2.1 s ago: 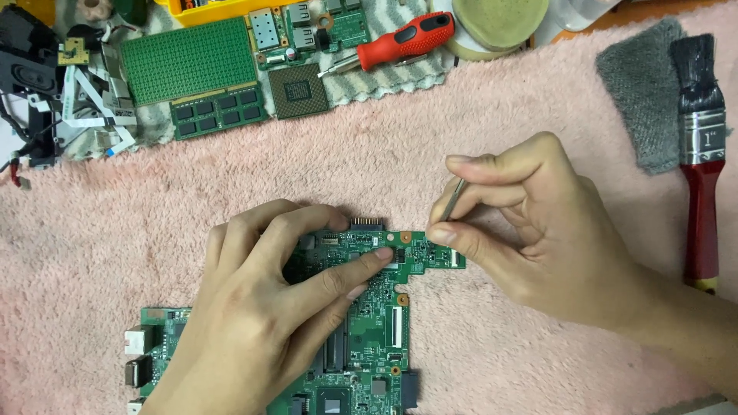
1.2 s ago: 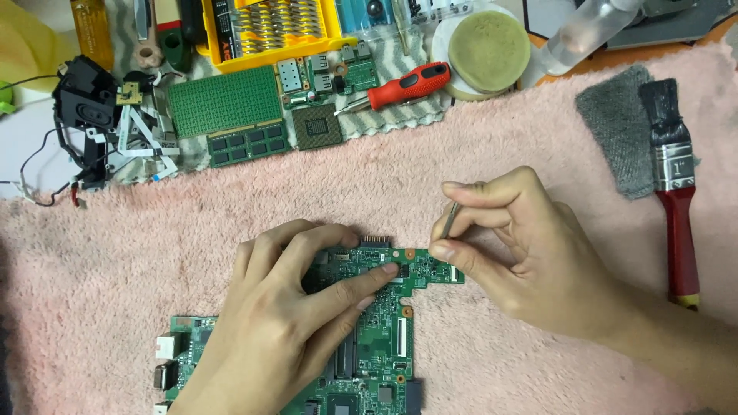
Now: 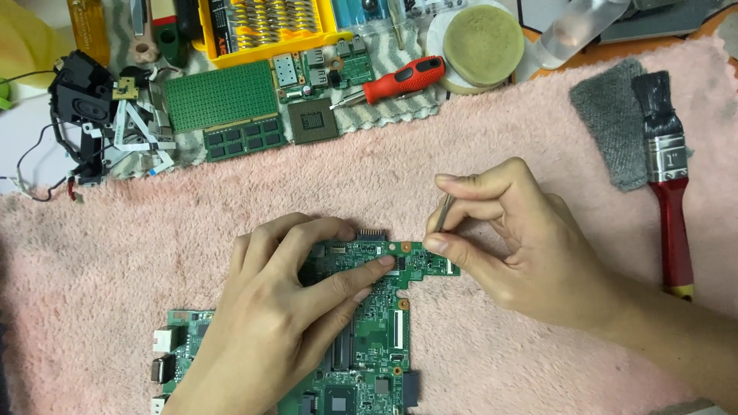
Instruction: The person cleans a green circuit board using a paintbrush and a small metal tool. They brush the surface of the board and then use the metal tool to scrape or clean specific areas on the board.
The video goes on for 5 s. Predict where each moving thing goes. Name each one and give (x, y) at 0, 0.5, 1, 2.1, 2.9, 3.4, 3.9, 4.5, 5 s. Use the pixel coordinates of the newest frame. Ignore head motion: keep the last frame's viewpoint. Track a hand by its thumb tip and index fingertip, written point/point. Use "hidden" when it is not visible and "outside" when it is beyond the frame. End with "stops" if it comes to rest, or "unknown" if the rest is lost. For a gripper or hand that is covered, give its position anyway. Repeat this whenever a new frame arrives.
small metal precision screwdriver: (443, 216) (443, 217) (446, 213) (446, 215) (452, 210) (484, 200) (482, 258) (473, 268) (474, 266)
left hand: (364, 291)/(393, 259) (364, 292)/(393, 260) (365, 291)/(393, 259) (368, 293)/(396, 259) (366, 292)/(395, 259) (368, 298)/(374, 260) (399, 305)/(396, 276) stops
right hand: (432, 251)/(446, 192) (431, 252)/(445, 193) (434, 251)/(451, 191) (438, 249)/(453, 193) (440, 246)/(456, 185) (460, 224)/(474, 210) (455, 268)/(437, 262) (454, 263)/(445, 262) (457, 264)/(447, 264)

